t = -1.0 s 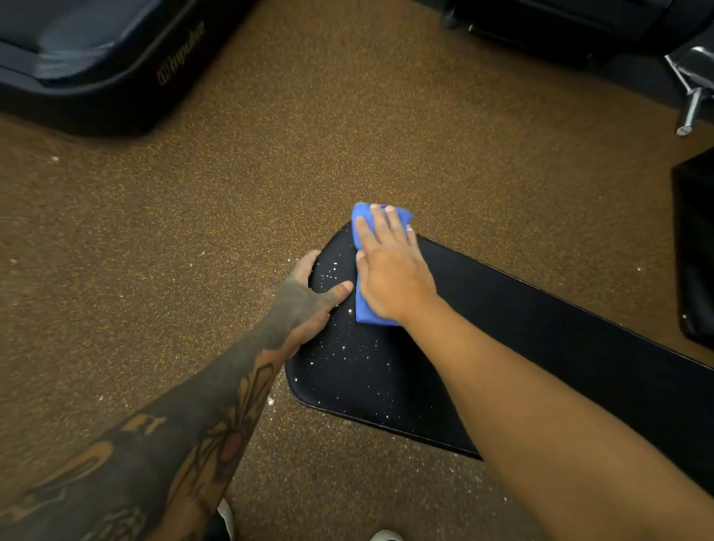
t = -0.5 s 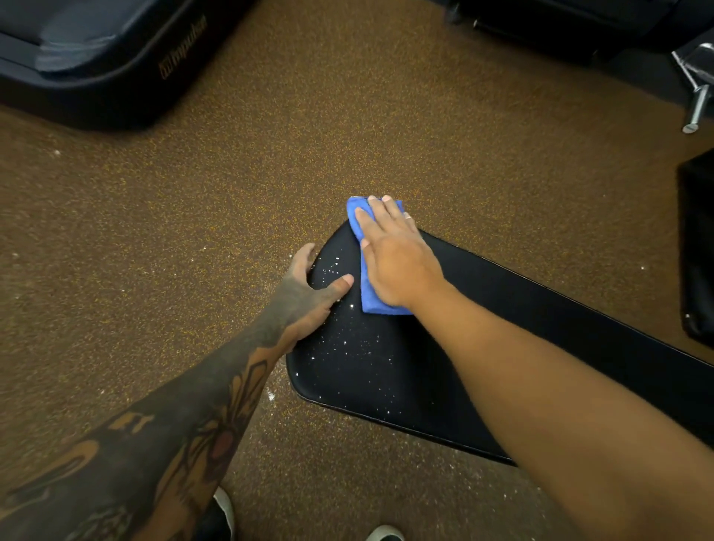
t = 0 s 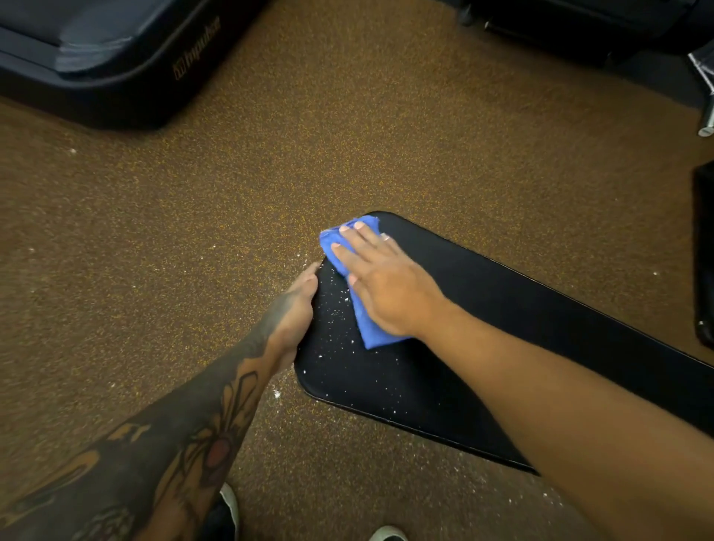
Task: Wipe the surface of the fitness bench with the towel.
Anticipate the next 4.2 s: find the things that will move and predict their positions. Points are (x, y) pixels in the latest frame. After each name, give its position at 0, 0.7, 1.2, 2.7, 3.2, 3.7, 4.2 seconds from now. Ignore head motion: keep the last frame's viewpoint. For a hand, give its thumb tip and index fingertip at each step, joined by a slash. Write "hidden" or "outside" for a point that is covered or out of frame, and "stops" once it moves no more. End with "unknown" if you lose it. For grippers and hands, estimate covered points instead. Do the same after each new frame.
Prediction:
folded blue towel: (366, 283) (364, 266) (345, 313) (340, 347) (340, 392) (358, 390) (365, 388)
left hand: (314, 277)/(328, 261) (293, 271)/(329, 270) (260, 269)/(328, 282) (286, 262)/(321, 282) (296, 265)/(321, 278) (313, 286)/(339, 287) (312, 285)/(338, 284)
right hand: (361, 260)/(350, 228) (352, 253)/(341, 231) (337, 304)/(320, 278) (323, 351)/(302, 320) (326, 401)/(297, 379) (342, 416)/(313, 378) (349, 410)/(322, 368)

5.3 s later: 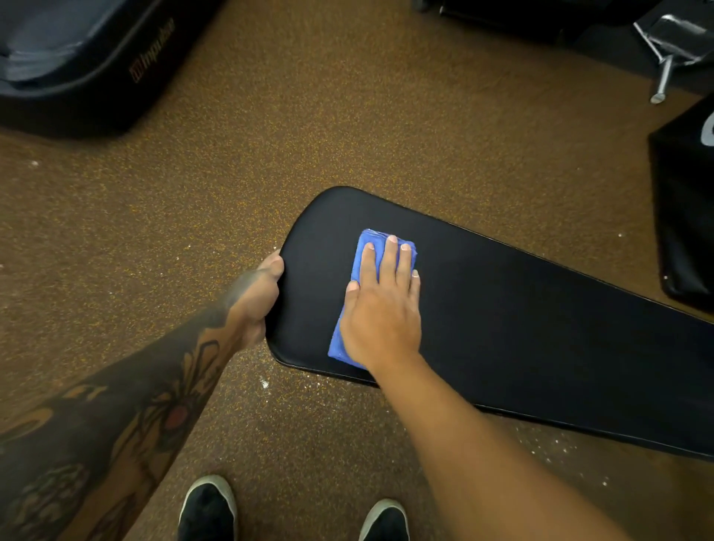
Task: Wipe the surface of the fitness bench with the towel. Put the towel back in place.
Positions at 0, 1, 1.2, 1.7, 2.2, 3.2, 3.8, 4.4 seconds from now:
folded blue towel: (374, 298) (301, 287) (307, 293) (310, 285) (306, 262) (407, 209) outside outside
left hand: (282, 260)/(308, 254) (246, 260)/(292, 259) (269, 264)/(291, 275) (297, 310)/(274, 330) (254, 249)/(229, 260) (356, 227)/(357, 174) (664, 156)/(695, 72) outside
right hand: (353, 287)/(372, 248) (273, 283)/(279, 240) (291, 241)/(296, 205) (305, 222)/(305, 209) (351, 223)/(351, 197) (446, 227)/(460, 180) outside outside

